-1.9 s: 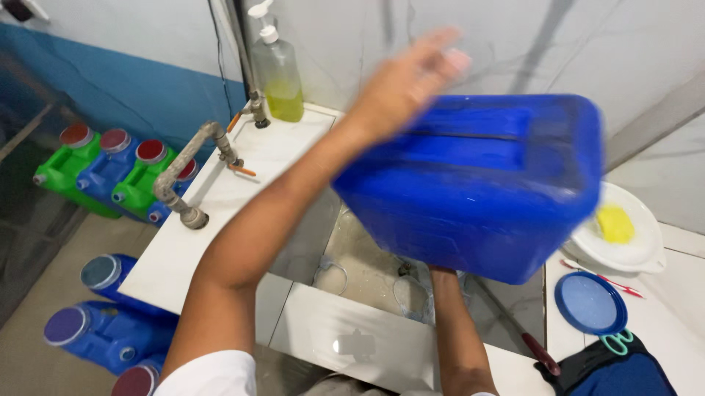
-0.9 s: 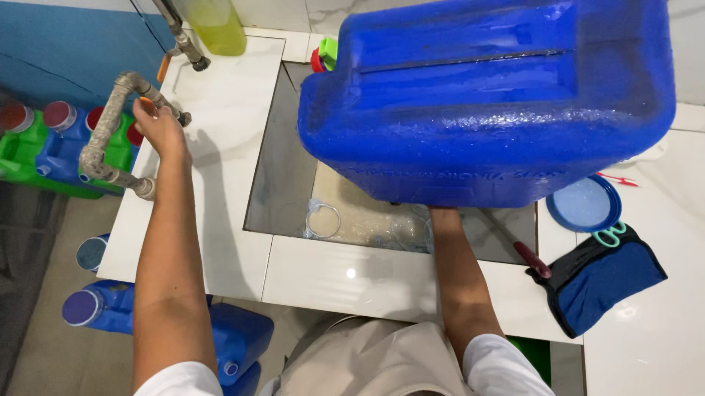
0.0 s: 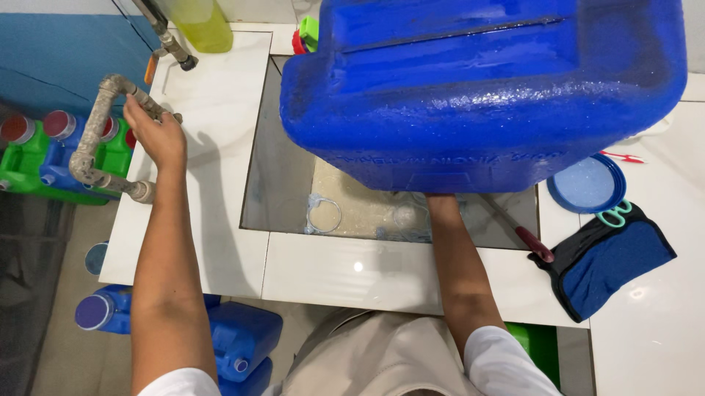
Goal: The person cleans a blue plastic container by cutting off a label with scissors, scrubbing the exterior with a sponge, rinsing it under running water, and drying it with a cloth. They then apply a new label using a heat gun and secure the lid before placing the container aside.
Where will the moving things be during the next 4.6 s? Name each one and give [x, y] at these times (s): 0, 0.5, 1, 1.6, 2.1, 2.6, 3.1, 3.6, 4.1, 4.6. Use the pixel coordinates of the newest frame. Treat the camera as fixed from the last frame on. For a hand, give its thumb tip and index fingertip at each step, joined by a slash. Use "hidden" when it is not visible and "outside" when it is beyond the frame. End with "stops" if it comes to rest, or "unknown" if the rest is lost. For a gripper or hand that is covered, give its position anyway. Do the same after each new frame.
large blue plastic container: [479, 88] [488, 59] [479, 38] [380, 30] [617, 103] outside outside outside outside outside
left hand: [162, 105]/[119, 80] [159, 61]/[154, 61] [288, 73]/[322, 49] [321, 124]/[287, 73] [449, 165]/[430, 73] [659, 237]/[633, 129] outside outside/[674, 381] outside [645, 271]/[649, 267]
right hand: [431, 132]/[422, 123] [439, 112]/[428, 101] [474, 92]/[460, 79] [483, 99]/[480, 96] [594, 171]/[581, 168] outside unknown

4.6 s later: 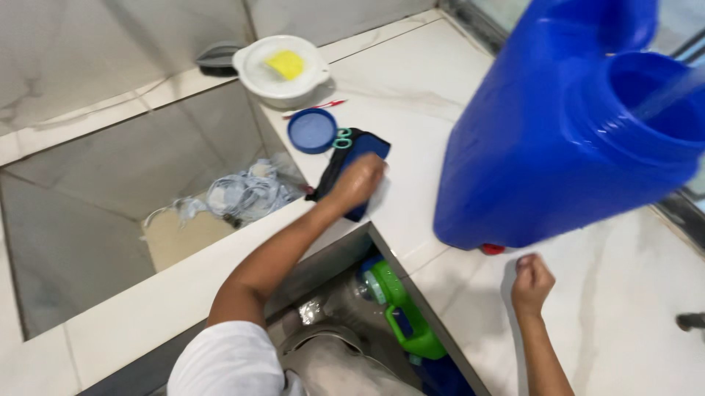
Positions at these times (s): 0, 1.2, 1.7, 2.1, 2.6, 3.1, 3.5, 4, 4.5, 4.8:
round blue screw lid: [312, 130] [305, 149] [176, 121] [169, 128] [226, 163] [487, 270] [571, 280] stops
translucent white inner lid: [312, 130] [304, 148] [168, 66] [150, 62] [149, 167] [365, 183] [563, 281] [567, 276] stops
left hand: [381, 172]/[384, 168] [315, 133]/[313, 127] [172, 61]/[147, 48] [165, 53]/[146, 32] [158, 158]/[156, 139] [371, 181]/[376, 172] [545, 264]/[557, 246] [632, 299]/[648, 287] outside outside
right hand: [528, 261]/[521, 263] [336, 173]/[324, 163] [209, 155]/[193, 149] [168, 118]/[171, 110] [202, 147]/[210, 149] [486, 272]/[487, 269] [565, 319]/[581, 302] outside outside outside

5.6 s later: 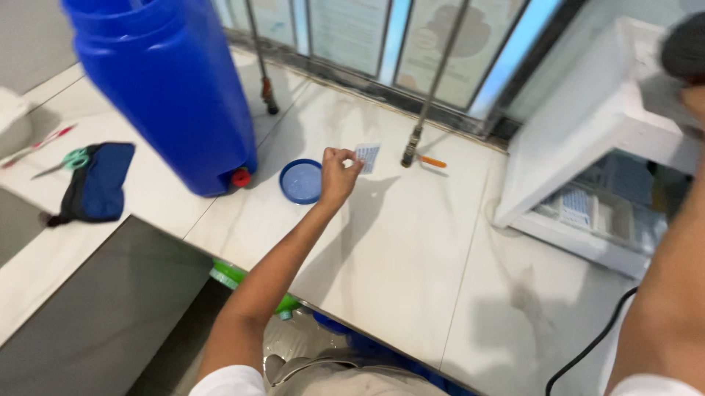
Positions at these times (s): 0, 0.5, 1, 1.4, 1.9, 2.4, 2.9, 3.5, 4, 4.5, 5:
red and black heat gun: [685, 49] [460, 131] [340, 184] [322, 197] [311, 204] [303, 191] [311, 201] [337, 197] outside outside outside
small printed plastic seal label: [367, 157] [233, 186] [243, 177] [244, 179] [251, 181] [254, 182] [255, 182] [247, 180] stops
left hand: [360, 159]/[352, 159] [253, 197]/[247, 186] [262, 189]/[264, 182] [268, 201]/[268, 189] [253, 180]/[263, 176] [252, 180]/[265, 175] [253, 183]/[266, 177] [250, 190]/[265, 182] [503, 238]/[509, 235] [634, 240]/[634, 234] [620, 233]/[621, 211]
right hand: [639, 89]/[666, 82] [461, 174]/[448, 166] [352, 219]/[345, 211] [334, 236]/[332, 227] [326, 238]/[326, 232] [318, 223]/[318, 222] [325, 230]/[326, 231] [348, 229]/[343, 220] [654, 353]/[657, 317] outside outside

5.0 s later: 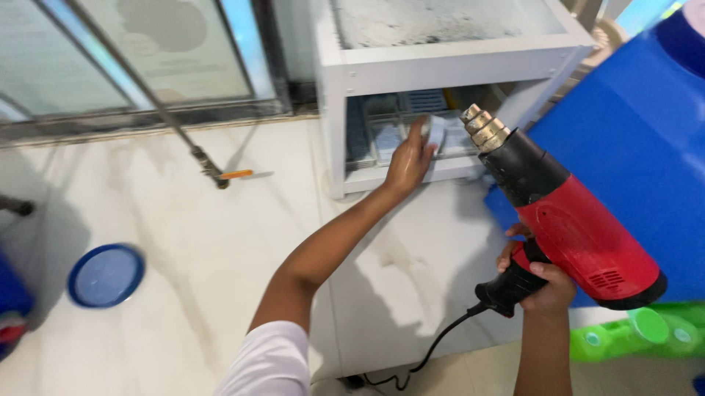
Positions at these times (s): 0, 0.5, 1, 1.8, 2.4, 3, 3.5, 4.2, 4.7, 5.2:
red and black heat gun: [573, 225] [286, 141] outside outside outside outside outside [42, 21] outside hidden
small printed plastic seal label: [434, 132] outside outside outside outside outside outside hidden hidden hidden
left hand: [432, 144]/[424, 123] [18, 225]/[4, 222] outside outside outside outside outside outside [225, 177]/[229, 171] [133, 273]/[138, 263]
right hand: [538, 268]/[523, 221] [291, 204]/[264, 169] outside outside outside outside outside [103, 109]/[97, 83] [394, 42]/[388, 12] [245, 121]/[225, 97]

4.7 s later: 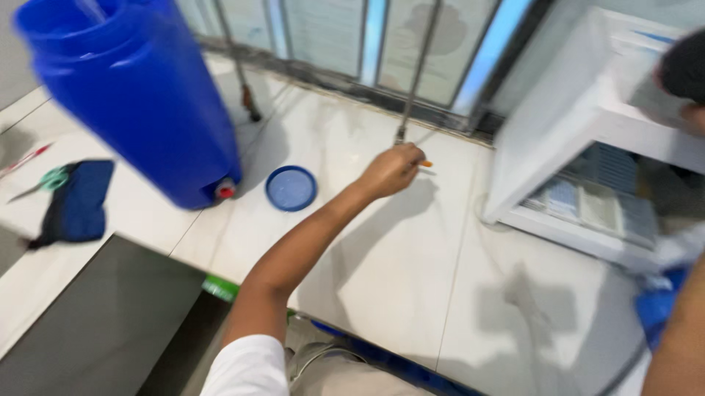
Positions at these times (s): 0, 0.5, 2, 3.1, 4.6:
blue and black cloth: [77, 202] [77, 202] outside outside [295, 253]
left hand: [416, 165]/[421, 161] [309, 202]/[314, 197] outside outside [302, 286]/[313, 257]
right hand: [637, 117]/[645, 91] [461, 129]/[460, 106] outside outside [348, 261]/[327, 241]

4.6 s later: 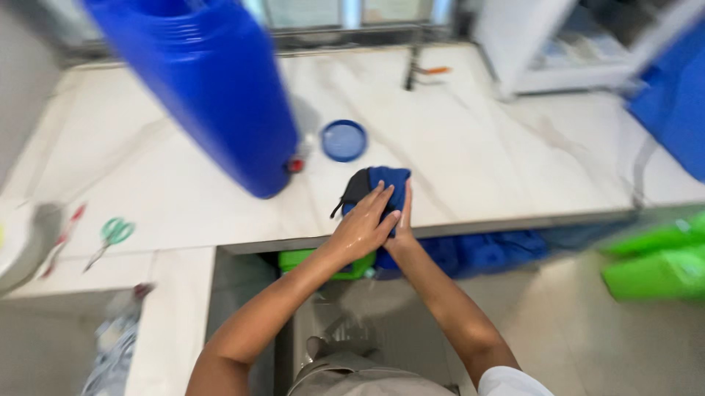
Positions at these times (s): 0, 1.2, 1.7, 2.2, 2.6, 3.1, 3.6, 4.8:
blue and black cloth: [374, 190] [303, 133] [224, 54] outside [205, 31] [261, 94] [209, 115] hidden
left hand: [393, 216]/[388, 189] [238, 161]/[170, 136] [223, 187]/[168, 173] [227, 200]/[177, 179] [225, 187]/[167, 171] [229, 159]/[176, 141] [222, 113]/[170, 98] unknown
right hand: [410, 184]/[378, 180] [292, 92]/[272, 94] [201, 19]/[185, 30] outside [253, 102]/[234, 119] [226, 122]/[277, 76] [295, 129]/[267, 104] [317, 103]/[298, 100]

